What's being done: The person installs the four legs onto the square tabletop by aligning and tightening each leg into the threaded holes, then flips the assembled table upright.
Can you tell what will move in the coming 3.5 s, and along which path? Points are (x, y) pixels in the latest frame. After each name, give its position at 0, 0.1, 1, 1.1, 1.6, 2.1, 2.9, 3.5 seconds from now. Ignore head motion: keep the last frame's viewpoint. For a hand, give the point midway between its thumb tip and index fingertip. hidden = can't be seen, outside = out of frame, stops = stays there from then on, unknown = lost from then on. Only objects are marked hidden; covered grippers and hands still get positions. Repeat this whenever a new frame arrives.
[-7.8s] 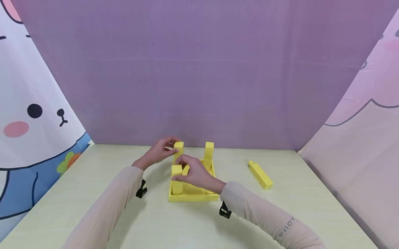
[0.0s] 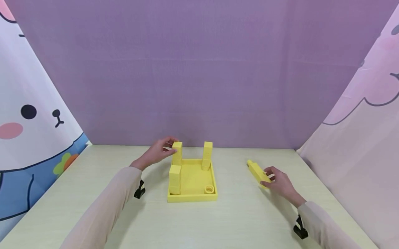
yellow square table leg: (259, 174) (259, 174) (259, 173) (259, 173) (259, 172) (258, 170) (259, 165) (256, 164)
right hand: (262, 178) (262, 179) (263, 180) (264, 179) (265, 176) (265, 172) (265, 165) (261, 161)

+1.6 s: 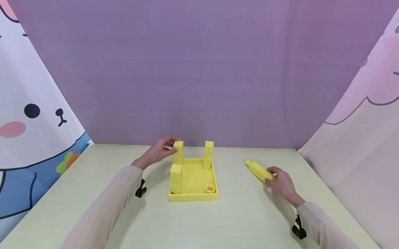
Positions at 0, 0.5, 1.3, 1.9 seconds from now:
yellow square table leg: (260, 172) (260, 169) (260, 165) (257, 164)
right hand: (266, 176) (266, 171) (266, 165) (263, 160)

